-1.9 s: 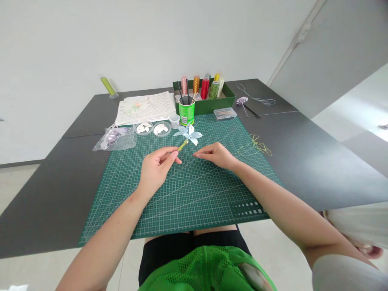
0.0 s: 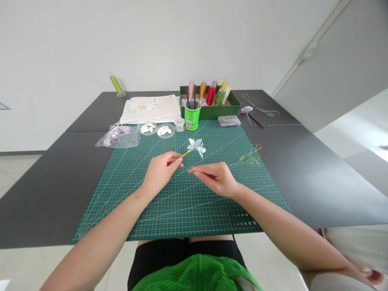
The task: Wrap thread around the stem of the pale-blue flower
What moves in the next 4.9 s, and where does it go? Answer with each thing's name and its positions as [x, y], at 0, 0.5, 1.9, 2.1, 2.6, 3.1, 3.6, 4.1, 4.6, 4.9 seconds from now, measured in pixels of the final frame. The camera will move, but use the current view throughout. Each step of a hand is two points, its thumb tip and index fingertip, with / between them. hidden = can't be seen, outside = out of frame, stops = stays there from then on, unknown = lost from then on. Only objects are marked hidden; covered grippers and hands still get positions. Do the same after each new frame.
pale-blue flower with green stem: [194, 149] [205, 173] [198, 145] [191, 141] [187, 140] [205, 163] [217, 184] [219, 180] [203, 151] [200, 148]
left hand: [182, 159]/[183, 159] [190, 171]/[188, 174] [187, 160]/[185, 159] [183, 156]/[181, 155] [177, 154]/[176, 155] [192, 173]/[192, 176] [198, 186]/[198, 190] [200, 184]/[197, 188] [189, 164]/[188, 153] [187, 162]/[192, 158]
right hand: [195, 173]/[185, 174] [204, 169]/[193, 169] [200, 161]/[195, 162] [200, 165]/[194, 167] [202, 173]/[199, 177] [207, 171]/[198, 173] [204, 162]/[197, 162] [201, 160]/[196, 162] [200, 164]/[198, 168] [200, 165]/[196, 167]

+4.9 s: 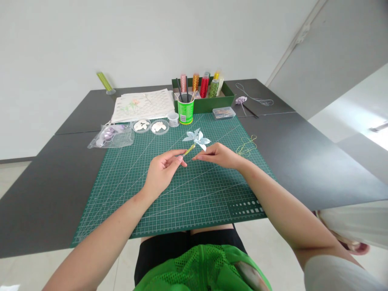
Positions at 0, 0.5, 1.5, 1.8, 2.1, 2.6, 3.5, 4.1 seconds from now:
pale-blue flower with green stem: [195, 142] [189, 138] [191, 141] [199, 150] [206, 166] [216, 179] [197, 143] [182, 132]
left hand: [183, 157]/[188, 152] [178, 153]/[183, 149] [178, 155]/[181, 151] [184, 162]/[186, 165] [189, 171]/[191, 176] [193, 180]/[197, 184] [181, 156]/[182, 147] [171, 149]/[175, 145]
right hand: [196, 159]/[192, 161] [207, 135]/[209, 142] [192, 165]/[185, 166] [198, 165]/[187, 163] [203, 160]/[192, 157] [202, 152]/[192, 149] [196, 155]/[193, 156] [196, 163]/[193, 166]

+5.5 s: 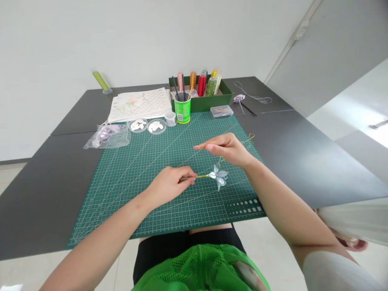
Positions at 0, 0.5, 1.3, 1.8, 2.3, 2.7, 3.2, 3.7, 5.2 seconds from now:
pale-blue flower with green stem: [214, 175] [217, 177] [183, 135] [178, 131] [177, 129] [184, 136] [183, 135] [192, 146] [192, 143]
loose green thread: [247, 140] [243, 145] [242, 146] [245, 144] [248, 145] [253, 146] [252, 147] [245, 147] [247, 148]
left hand: [193, 179]/[196, 182] [194, 180]/[196, 182] [174, 151]/[176, 147] [170, 148]/[172, 145] [169, 147]/[171, 144] [175, 151]/[178, 146] [174, 150]/[176, 147] [178, 158]/[182, 157] [175, 156]/[177, 157]
right hand: [203, 148]/[195, 150] [195, 147]/[188, 148] [194, 160]/[190, 162] [210, 126]/[207, 136] [263, 112]/[261, 109] [184, 156]/[175, 147] [187, 157]/[180, 159] [190, 165]/[183, 167] [191, 159]/[187, 160]

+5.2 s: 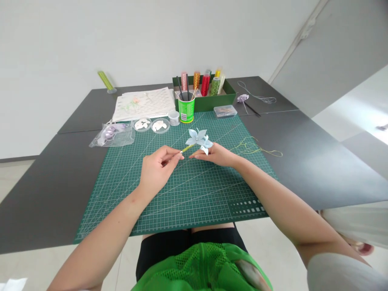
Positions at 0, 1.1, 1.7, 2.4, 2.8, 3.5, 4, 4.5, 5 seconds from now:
pale-blue flower with green stem: [196, 142] [198, 151] [215, 175] [209, 159] [204, 150] [195, 140] [192, 137] stops
loose green thread: [251, 147] [249, 150] [251, 150] [249, 150] [249, 150] [248, 151] [242, 151] stops
left hand: [179, 155]/[180, 156] [184, 161]/[185, 162] [193, 176]/[194, 178] [188, 165]/[191, 158] [186, 159]/[189, 156] [184, 153]/[186, 152] [182, 151]/[185, 150] [181, 150]/[183, 149] [181, 149]/[178, 152]
right hand: [194, 158]/[190, 159] [202, 170]/[192, 169] [201, 154]/[193, 153] [199, 157]/[197, 159] [199, 159]/[205, 162] [205, 140]/[202, 131] [184, 160]/[177, 154] [190, 156]/[183, 157] [193, 162]/[185, 162]

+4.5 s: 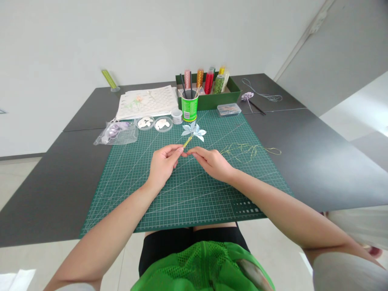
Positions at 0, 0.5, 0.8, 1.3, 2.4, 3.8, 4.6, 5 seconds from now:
pale-blue flower with green stem: [193, 133] [192, 134] [197, 140] [219, 171] [201, 142] [197, 145] [216, 173] [216, 164]
loose green thread: [247, 150] [249, 151] [249, 151] [262, 148] [252, 151] [255, 150] stops
left hand: [184, 148]/[186, 147] [184, 148]/[181, 150] [187, 152]/[185, 156] [199, 172]/[200, 175] [187, 154]/[186, 155] [183, 155]/[183, 157] [196, 174]/[196, 179] [195, 169]/[195, 169]
right hand: [194, 154]/[186, 155] [196, 161]/[188, 161] [201, 161]/[192, 165] [206, 153]/[197, 152] [197, 158]/[193, 159] [202, 167]/[194, 167] [202, 155]/[194, 154] [201, 156]/[197, 157]

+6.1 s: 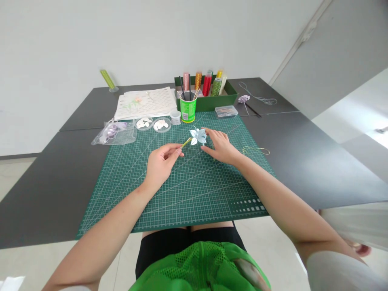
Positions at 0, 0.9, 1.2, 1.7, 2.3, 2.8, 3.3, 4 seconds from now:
pale-blue flower with green stem: [196, 137] [191, 134] [194, 137] [193, 137] [215, 172] [220, 175] [199, 140] [189, 134]
left hand: [182, 149]/[184, 147] [181, 148]/[183, 146] [183, 150]/[185, 147] [183, 150]/[185, 148] [198, 174]/[197, 179] [200, 177]/[199, 181] [187, 154]/[186, 150] [179, 149]/[181, 148]
right hand: [202, 147]/[199, 132] [202, 155]/[186, 148] [192, 155]/[181, 147] [192, 160]/[186, 162] [202, 154]/[194, 153] [198, 151]/[193, 150] [196, 160]/[194, 161] [201, 172]/[196, 173]

